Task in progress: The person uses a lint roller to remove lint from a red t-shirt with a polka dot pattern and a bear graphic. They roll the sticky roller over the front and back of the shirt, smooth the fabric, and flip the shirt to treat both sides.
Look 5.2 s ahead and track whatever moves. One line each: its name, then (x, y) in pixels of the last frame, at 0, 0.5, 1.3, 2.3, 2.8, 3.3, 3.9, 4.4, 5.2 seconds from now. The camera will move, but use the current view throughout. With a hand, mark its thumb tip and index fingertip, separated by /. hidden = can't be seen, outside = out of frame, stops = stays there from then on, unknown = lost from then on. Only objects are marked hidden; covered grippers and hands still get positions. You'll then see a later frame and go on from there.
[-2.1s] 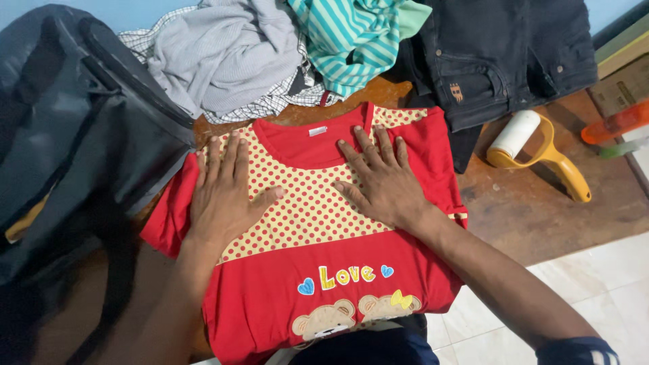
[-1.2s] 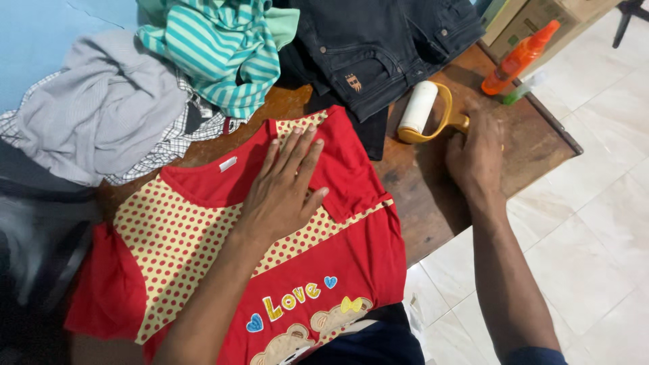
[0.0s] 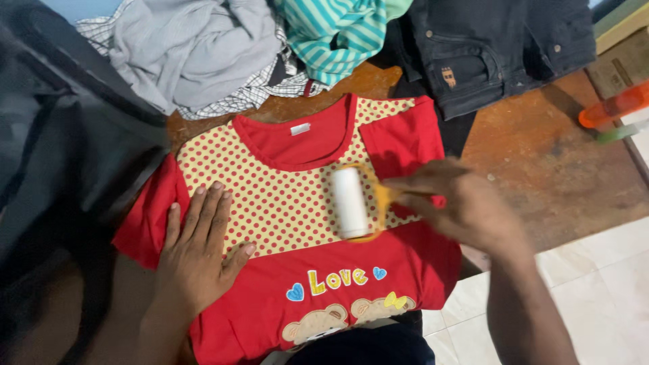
yellow-handled lint roller: (373, 198) (334, 205) (281, 179) (262, 156) (244, 197) (216, 178) (237, 160) (241, 155) (212, 174)
left hand: (252, 245)/(225, 195) (247, 250)/(218, 201) (243, 244)/(217, 202) (239, 248)/(210, 203) (195, 239)/(170, 210) (194, 241)/(163, 209) (192, 240)/(153, 212) (191, 243)/(151, 214) (168, 247)/(145, 213)
right hand: (406, 207)/(393, 185) (371, 211)/(356, 188) (316, 186)/(303, 165) (297, 154)/(287, 134) (295, 190)/(269, 179) (266, 173)/(242, 157) (270, 147)/(257, 129) (276, 146)/(262, 131) (261, 174)/(245, 158)

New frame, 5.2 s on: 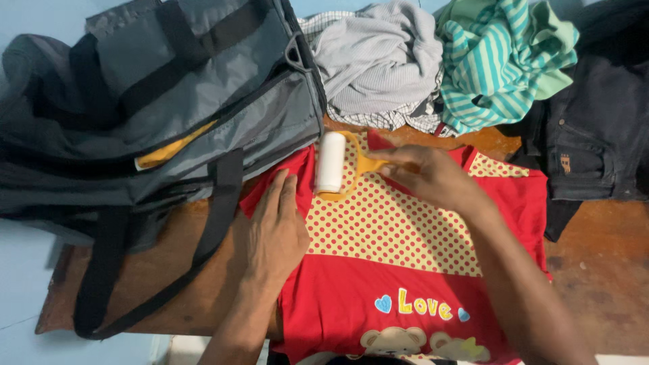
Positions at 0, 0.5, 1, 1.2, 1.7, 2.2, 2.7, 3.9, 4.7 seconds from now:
yellow-handled lint roller: (355, 163) (350, 178) (358, 191) (412, 196) (430, 235) (411, 232) (357, 225) (401, 216) (398, 228)
red polka dot bear t-shirt: (406, 247) (406, 247) (406, 247) (406, 247) (406, 247) (406, 247) (406, 247) (406, 247) (423, 251)
left hand: (293, 210)/(290, 175) (291, 217)/(291, 176) (307, 211)/(296, 180) (315, 217)/(301, 179) (300, 230)/(314, 198) (302, 233)/(311, 203) (289, 251)/(300, 206) (343, 256)/(339, 216) (276, 223)/(258, 209)
right hand: (390, 177)/(378, 159) (388, 201)/(374, 175) (400, 212)/(384, 185) (450, 209)/(435, 184) (478, 257)/(451, 224) (454, 259)/(435, 226) (400, 256)/(380, 223) (433, 233)/(436, 207) (437, 248)/(436, 220)

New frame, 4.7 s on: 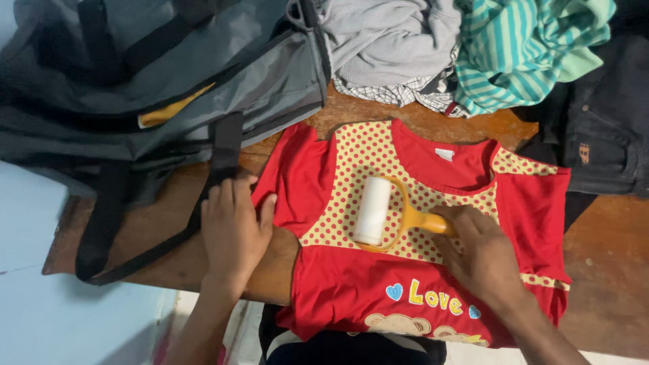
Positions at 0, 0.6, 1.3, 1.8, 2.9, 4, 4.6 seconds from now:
yellow-handled lint roller: (399, 215) (377, 215) (348, 192) (344, 153) (330, 182) (291, 175) (248, 179)
left hand: (272, 198)/(254, 183) (275, 184)/(276, 154) (267, 199)/(253, 158) (251, 203)/(236, 163) (234, 207)/(228, 168) (221, 194)/(200, 154) (192, 200)/(196, 154)
right hand: (437, 239)/(439, 210) (406, 239)/(403, 207) (382, 217)/(370, 183) (383, 177)/(359, 145) (372, 205)/(346, 173) (333, 191)/(303, 166) (290, 193)/(262, 170)

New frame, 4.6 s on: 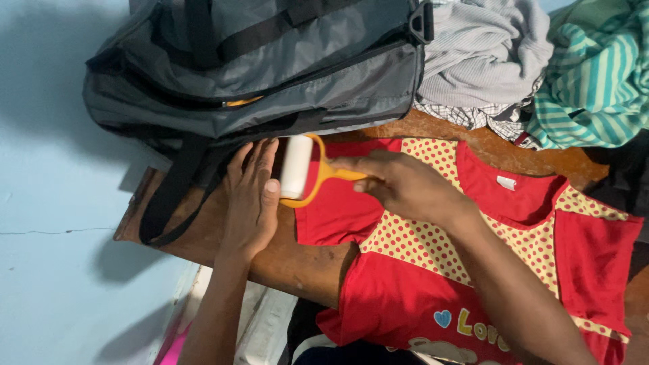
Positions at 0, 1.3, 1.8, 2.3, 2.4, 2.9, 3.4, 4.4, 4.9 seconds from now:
yellow-handled lint roller: (319, 170) (416, 171) (426, 167) (351, 202) (378, 202) (364, 207) (351, 204) (544, 216) (551, 213)
red polka dot bear t-shirt: (475, 264) (475, 264) (475, 264) (475, 264) (475, 264) (475, 264) (475, 264) (508, 275) (501, 278)
left hand: (273, 181)/(274, 139) (303, 188)/(297, 154) (302, 187)/(296, 154) (298, 182)/(291, 153) (297, 182)/(291, 153) (298, 180)/(291, 152) (292, 177)/(283, 149) (376, 198)/(384, 152) (453, 244)/(476, 186)
right hand: (358, 191)/(334, 164) (445, 196)/(428, 163) (460, 197)/(442, 162) (397, 230)/(366, 199) (415, 221)/(384, 194) (405, 222)/(376, 197) (393, 222)/(362, 193) (560, 265)/(567, 237) (561, 263)/(568, 238)

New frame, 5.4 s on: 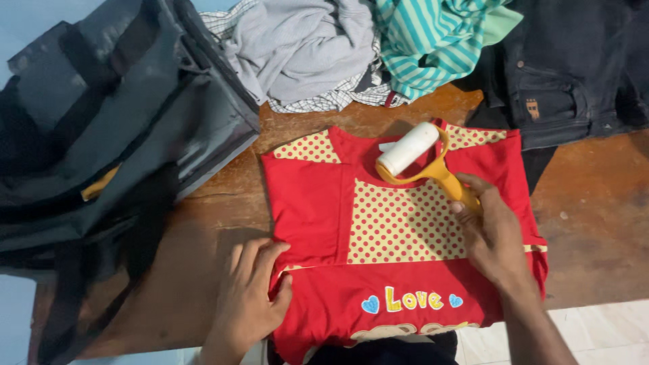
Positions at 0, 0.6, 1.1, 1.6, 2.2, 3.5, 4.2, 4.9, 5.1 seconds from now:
yellow-handled lint roller: (429, 164) (427, 179) (427, 179) (427, 179) (427, 179) (427, 179) (427, 179) (421, 177) (359, 221)
left hand: (288, 277)/(284, 244) (287, 274)/(280, 265) (285, 277)/(278, 268) (279, 280)/(275, 265) (289, 236)/(276, 197) (272, 194)/(273, 164) (285, 236)/(270, 191) (273, 264)/(261, 207) (264, 264)/(239, 203)
right hand: (454, 205)/(462, 179) (318, 173)/(311, 162) (262, 155)/(274, 158) (261, 156)/(271, 152) (311, 253)/(306, 217) (270, 285)/(266, 273) (331, 253)/(319, 199) (446, 212)/(446, 178) (406, 241)/(390, 211)

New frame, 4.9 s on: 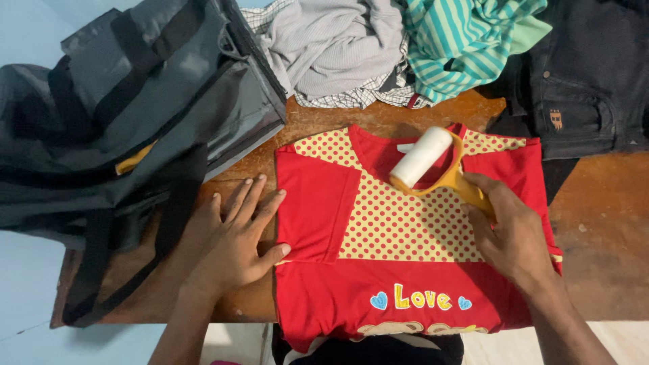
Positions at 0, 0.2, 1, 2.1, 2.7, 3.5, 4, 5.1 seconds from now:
yellow-handled lint roller: (443, 172) (378, 212) (312, 225) (346, 220) (343, 220) (330, 228) (336, 214) (299, 187)
left hand: (289, 250)/(280, 193) (280, 249)/(259, 188) (259, 227)/(238, 190) (279, 241)/(274, 235) (272, 254)/(287, 237) (240, 250)/(238, 229) (251, 263)/(251, 248) (268, 258)/(273, 255)
right hand: (466, 210)/(469, 175) (424, 236)/(410, 205) (357, 246)/(327, 217) (393, 237)/(366, 203) (388, 238)/(362, 206) (371, 245)/(342, 218) (378, 226)/(350, 193) (344, 198)/(319, 170)

